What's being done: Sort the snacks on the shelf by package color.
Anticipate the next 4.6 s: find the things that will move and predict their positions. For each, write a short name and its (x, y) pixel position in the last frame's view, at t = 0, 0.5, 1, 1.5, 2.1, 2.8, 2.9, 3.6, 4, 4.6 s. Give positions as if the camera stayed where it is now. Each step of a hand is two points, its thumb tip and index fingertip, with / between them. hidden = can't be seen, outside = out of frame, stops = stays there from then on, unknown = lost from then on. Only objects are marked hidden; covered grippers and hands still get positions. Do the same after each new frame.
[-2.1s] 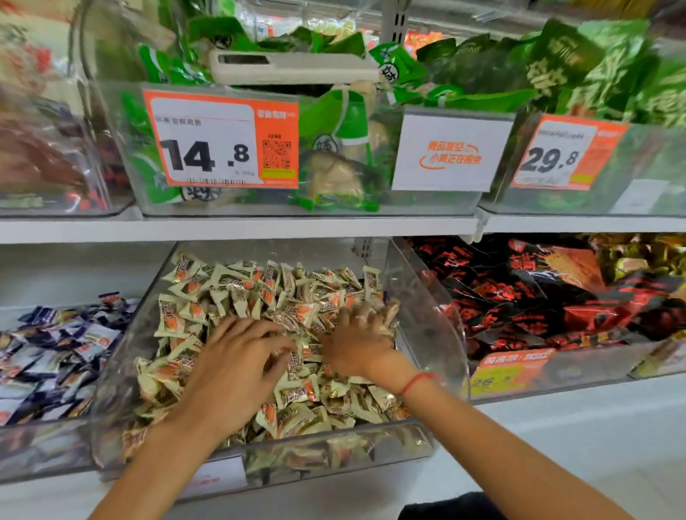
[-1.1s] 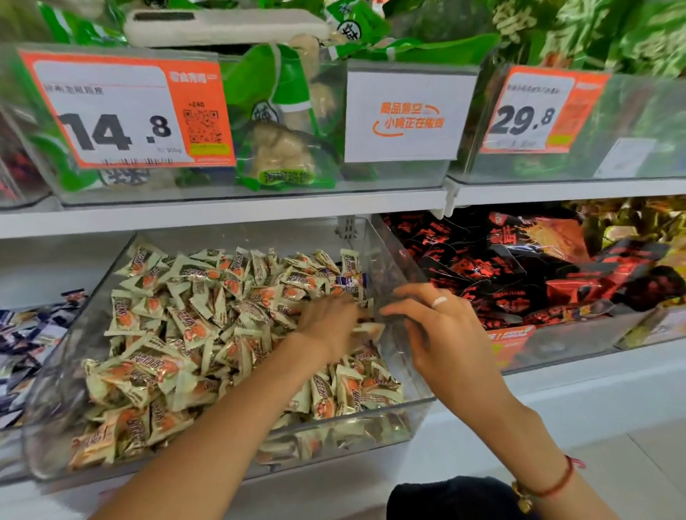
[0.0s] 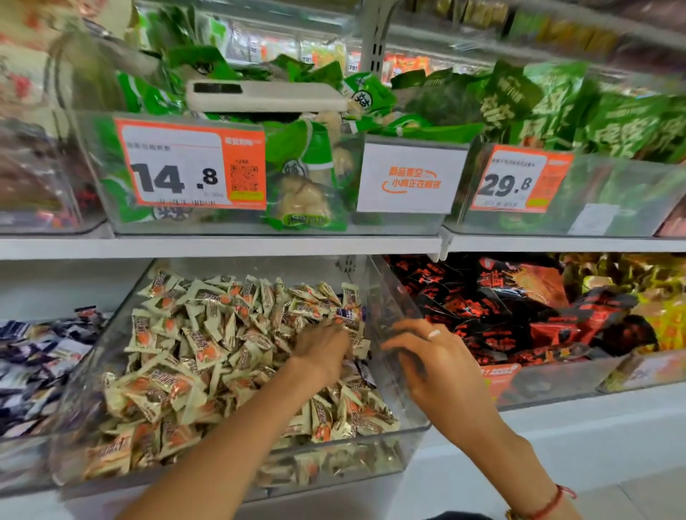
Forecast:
bunch of purple and white candies: hidden (387, 313) (434, 322) (426, 328) (413, 304) (425, 315) (424, 315) (412, 320) (415, 307) (420, 312)
left hand: (353, 368)/(348, 351) (377, 347)/(367, 309) (372, 367)/(356, 359) (363, 332)/(348, 287) (344, 376)/(354, 371) (364, 360)/(365, 342) (366, 368)/(370, 361) (352, 336)/(350, 322) (365, 342)/(372, 304) (355, 344)/(360, 331)
right hand: (407, 359)/(385, 350) (379, 304)/(377, 307) (423, 317)/(428, 343) (388, 314)/(391, 311) (403, 292)/(408, 293) (404, 296)/(401, 303) (402, 294)/(401, 299) (382, 306)/(385, 299) (401, 288)/(396, 308) (401, 294)/(395, 310)

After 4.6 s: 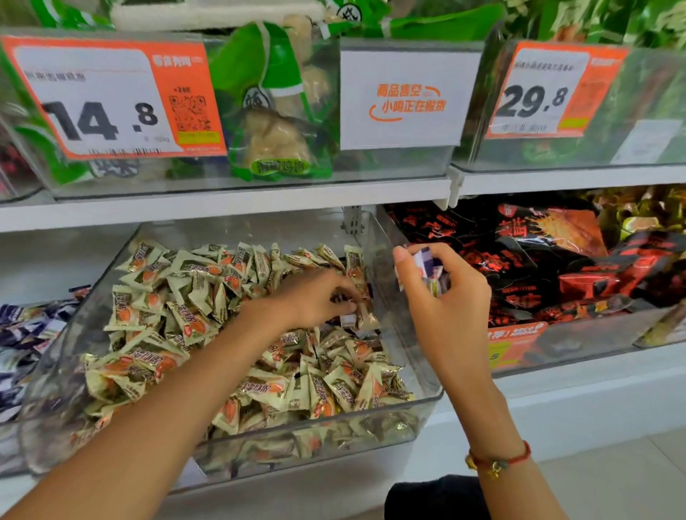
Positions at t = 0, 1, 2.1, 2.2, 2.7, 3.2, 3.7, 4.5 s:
bunch of purple and white candies: (427, 269) (406, 278) (408, 278) (407, 279) (399, 284) (404, 283) (404, 286) (48, 304)
left hand: (360, 308)/(364, 294) (364, 297)/(366, 260) (348, 319)/(355, 310) (335, 319)/(343, 312) (333, 306)/(338, 284) (361, 323)/(363, 303) (347, 322)/(349, 313) outside
right hand: (403, 249)/(397, 268) (384, 258)/(388, 273) (385, 259)/(391, 270) (386, 260)/(391, 269) (376, 267)/(385, 274) (382, 264)/(388, 272) (381, 267)/(389, 274) outside/(33, 295)

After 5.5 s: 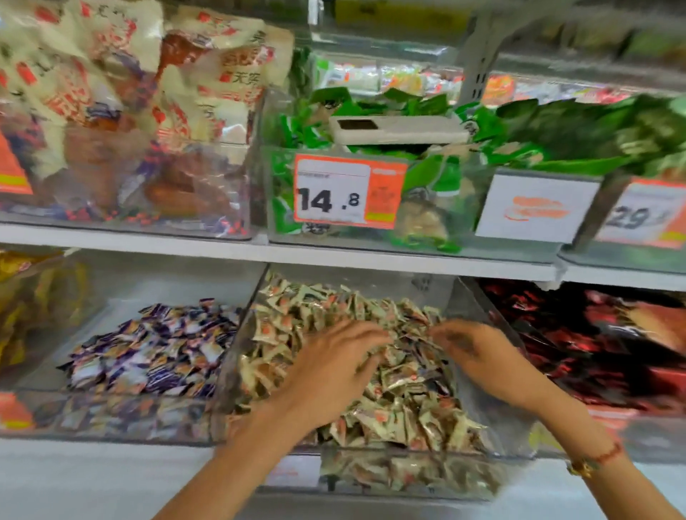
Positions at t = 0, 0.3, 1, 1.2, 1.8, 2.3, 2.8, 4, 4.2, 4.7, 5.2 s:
bunch of purple and white candies: hidden hidden (403, 348) (401, 362) (425, 346) (411, 353) (496, 315) (519, 337) (512, 340) (527, 342) (509, 349)
left hand: (384, 348)/(403, 323) (399, 387)/(405, 379) (380, 333)/(380, 313) (392, 350)/(391, 325) (384, 365)/(382, 365) (395, 361)/(393, 340) (432, 371)/(431, 364) (450, 408)/(439, 404) (433, 409)/(434, 392) (454, 402)/(447, 396) (448, 412)/(448, 394)
right hand: (441, 345)/(421, 335) (433, 351)/(414, 345) (384, 366)/(393, 324) (378, 380)/(384, 338) (423, 350)/(400, 326) (390, 353)/(389, 335) (474, 306)/(477, 313) (495, 312)/(491, 333) (485, 317)/(482, 334) (503, 325)/(497, 319) (483, 334)/(479, 334)

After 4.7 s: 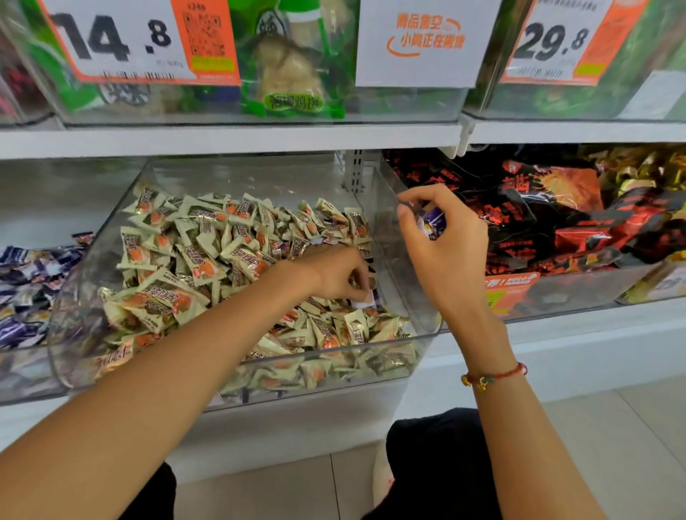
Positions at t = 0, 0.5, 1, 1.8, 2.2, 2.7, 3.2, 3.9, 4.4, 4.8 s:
bunch of purple and white candies: (431, 221) (414, 232) (423, 216) (420, 219) (412, 226) (333, 248) (339, 243) (381, 204) (410, 197) (402, 204)
purple and white candy: (364, 298) (367, 301) (389, 207) (412, 214) (405, 220) hidden hidden hidden hidden hidden
left hand: (372, 297)/(368, 292) (367, 307)/(369, 291) (382, 215)/(386, 181) (315, 272)/(317, 254) (322, 251)/(321, 250) (290, 282)/(293, 273) (291, 267)/(297, 249) (323, 230)/(327, 208) (335, 255)/(315, 238) (327, 228)/(326, 226)
right hand: (406, 206)/(401, 201) (387, 220)/(383, 220) (394, 190)/(396, 202) (386, 213)/(396, 206) (377, 219)/(387, 216) (334, 256)/(324, 251) (321, 251)/(340, 253) (350, 190)/(362, 213) (396, 183)/(390, 179) (380, 190)/(388, 194)

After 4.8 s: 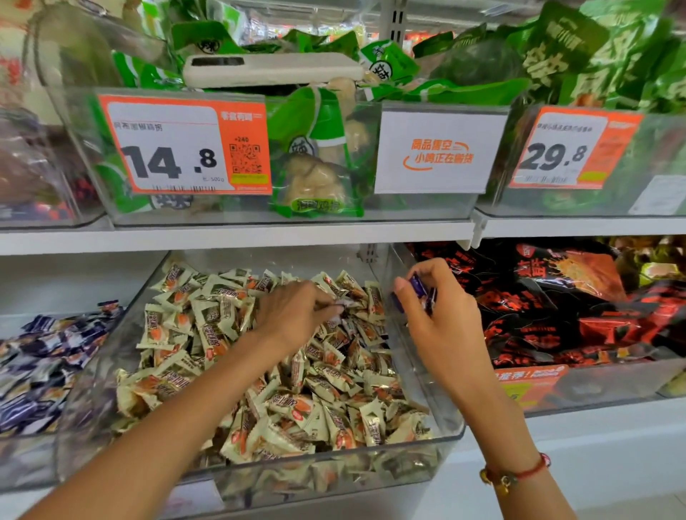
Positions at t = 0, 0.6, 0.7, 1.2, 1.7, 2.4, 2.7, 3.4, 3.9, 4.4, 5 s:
bunch of purple and white candies: (418, 293) (385, 291) (397, 289) (408, 292) (403, 296) (342, 288) (294, 294) (320, 296) (324, 299) (89, 309) hidden
purple and white candy: hidden hidden hidden (289, 327) (269, 316) (241, 300) (234, 326) (235, 333) (235, 334) outside hidden
left hand: (342, 306)/(341, 303) (353, 312)/(355, 272) (337, 320)/(331, 289) (357, 388)/(372, 383) (301, 323)/(295, 305) (232, 296)/(245, 286) (224, 319)/(237, 307) (229, 330)/(240, 317) (228, 326)/(241, 311) outside (39, 323)/(54, 305)
right hand: (396, 279)/(404, 282) (364, 278)/(366, 278) (382, 272)/(384, 276) (397, 273)/(386, 276) (372, 284)/(385, 280) (317, 292)/(320, 290) (269, 300)/(274, 277) (310, 309)/(301, 308) (313, 303)/(325, 312) (60, 318)/(66, 307) (126, 333)/(98, 316)

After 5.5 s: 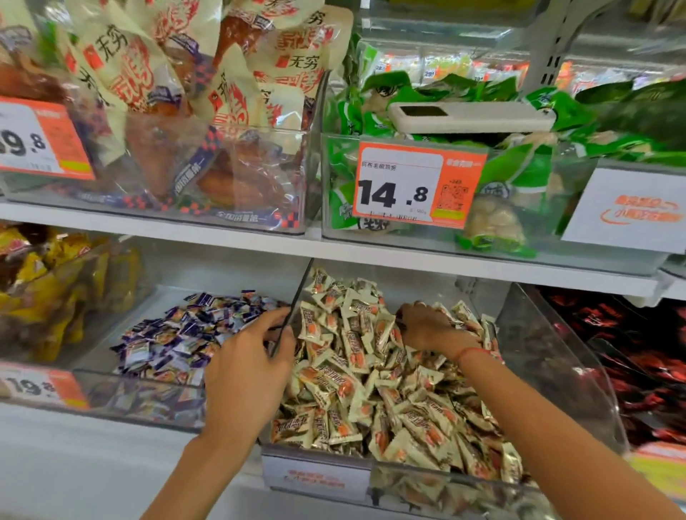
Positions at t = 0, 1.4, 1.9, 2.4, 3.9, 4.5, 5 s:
purple and white candy: hidden (376, 335) (367, 350) (370, 351) hidden hidden hidden
purple and white candy: hidden (449, 359) (404, 339) (459, 318) hidden hidden hidden
left hand: (288, 324)/(292, 300) (394, 333)/(391, 317) (378, 348)/(377, 333) (379, 353)/(380, 340) (256, 308)/(263, 278) (395, 361)/(405, 348) (386, 349)/(387, 331)
right hand: (397, 324)/(400, 317) (445, 364)/(430, 349) (389, 354)/(390, 325) (448, 319)/(446, 318) (328, 337)/(312, 300) (379, 303)/(373, 291) (426, 380)/(401, 356)

